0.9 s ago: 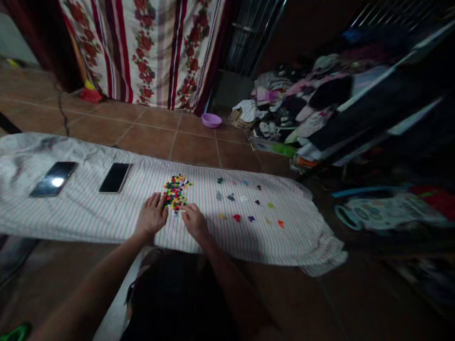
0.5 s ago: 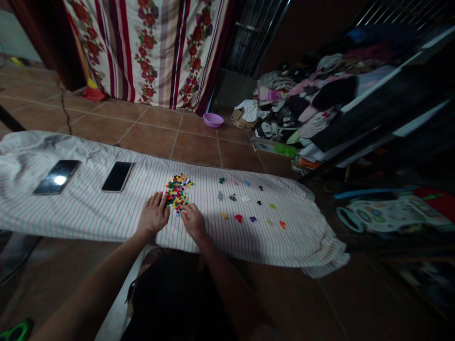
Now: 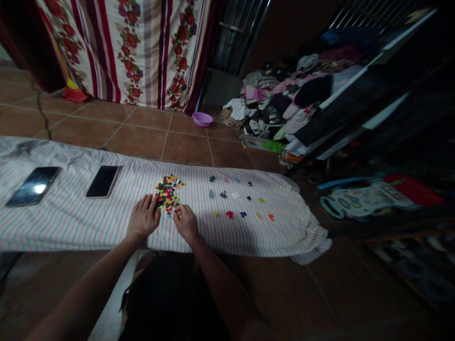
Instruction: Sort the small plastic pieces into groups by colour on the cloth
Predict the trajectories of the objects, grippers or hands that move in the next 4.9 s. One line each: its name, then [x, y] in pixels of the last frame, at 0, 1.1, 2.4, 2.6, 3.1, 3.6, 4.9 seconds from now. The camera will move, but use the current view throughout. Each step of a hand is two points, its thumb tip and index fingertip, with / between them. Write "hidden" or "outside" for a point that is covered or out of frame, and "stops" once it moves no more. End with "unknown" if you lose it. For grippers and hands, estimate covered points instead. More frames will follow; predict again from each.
small black plastic piece: [175, 210] [250, 198] stops
left hand: [159, 210]/[156, 198] [159, 210]/[157, 198] [159, 210]/[157, 197] [159, 210]/[157, 198] [159, 210]/[156, 198] [161, 210]/[160, 196] [162, 204]/[163, 190]
right hand: [176, 213]/[174, 212] [254, 200]/[250, 196] [248, 199]/[245, 196] [248, 199]/[245, 195] [215, 190]/[211, 187] [164, 209]/[164, 193] [169, 204]/[165, 200]

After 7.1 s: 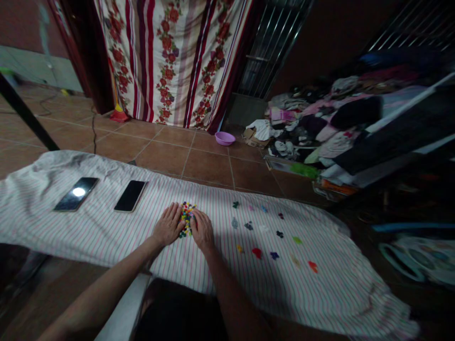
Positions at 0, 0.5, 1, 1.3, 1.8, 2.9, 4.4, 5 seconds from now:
pile of mixed-colour plastic pieces: [186, 219] [197, 223] [192, 225] [193, 224] [197, 222] stops
left hand: [183, 224]/[184, 210] [200, 225]/[204, 220] [188, 242]/[194, 225] [189, 238]/[191, 219] [198, 232]/[203, 219] [196, 240]/[201, 225] [197, 240]/[202, 226] [192, 228]/[195, 214]
right hand: [192, 220]/[190, 212] [204, 217]/[203, 208] [205, 217]/[200, 210] [205, 217]/[200, 210] [206, 217]/[201, 210] [208, 216]/[202, 209] stops

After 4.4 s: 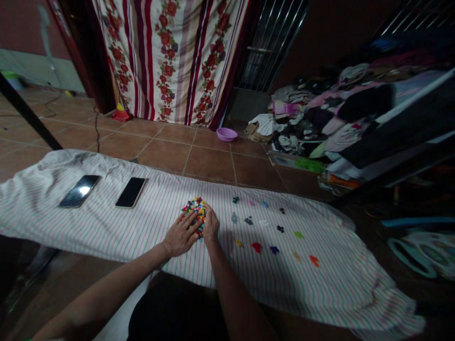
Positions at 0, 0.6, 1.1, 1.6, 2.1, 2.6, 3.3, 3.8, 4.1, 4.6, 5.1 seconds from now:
left hand: [197, 234]/[202, 221] [192, 223]/[195, 209] [193, 224]/[197, 210] [202, 210]/[205, 203] [194, 220]/[202, 209] [182, 230]/[182, 215] [181, 228]/[181, 215] [181, 228]/[181, 215] [181, 227]/[182, 214] [188, 234]/[191, 218] [188, 233]/[190, 219]

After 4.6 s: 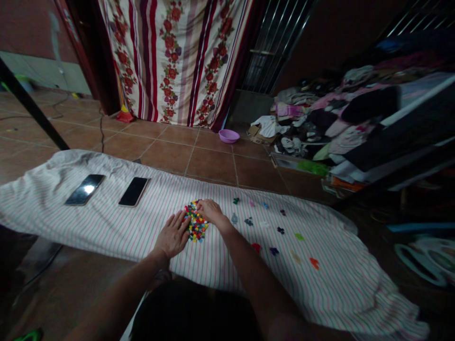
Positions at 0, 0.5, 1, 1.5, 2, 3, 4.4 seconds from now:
small brown plastic piece: hidden hidden [200, 206] [247, 208] [288, 217] [283, 211] [281, 213]
right hand: [199, 212]/[198, 211] [198, 212]/[195, 212] [201, 209]/[198, 207] [245, 212]/[242, 209] [292, 219]/[288, 216] [286, 210]/[282, 208] [202, 218]/[201, 216]

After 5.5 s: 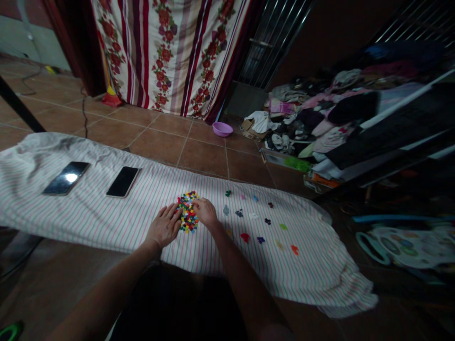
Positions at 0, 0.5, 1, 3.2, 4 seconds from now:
small brown plastic piece: hidden hidden [200, 200] [275, 207] [273, 207]
right hand: [196, 206]/[190, 204] [192, 206]/[188, 206] [200, 202]/[197, 201] [278, 209]/[275, 207] [203, 212]/[198, 210]

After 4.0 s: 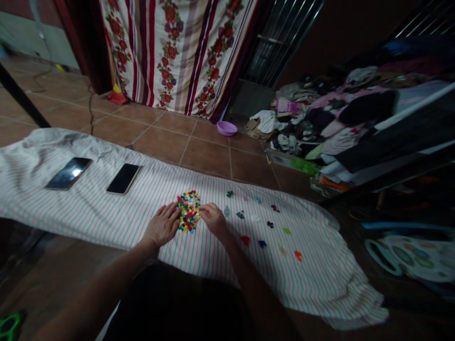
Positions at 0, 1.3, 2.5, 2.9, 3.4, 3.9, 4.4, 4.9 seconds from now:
small grey plastic piece: hidden hidden hidden hidden hidden [190, 202] [201, 204] [214, 207]
right hand: [202, 212]/[198, 210] [184, 206]/[182, 203] [184, 205]/[180, 204] [185, 205]/[181, 204] [184, 203]/[181, 203] [189, 200]/[187, 200] [199, 202]/[199, 203] [214, 208]/[214, 206]

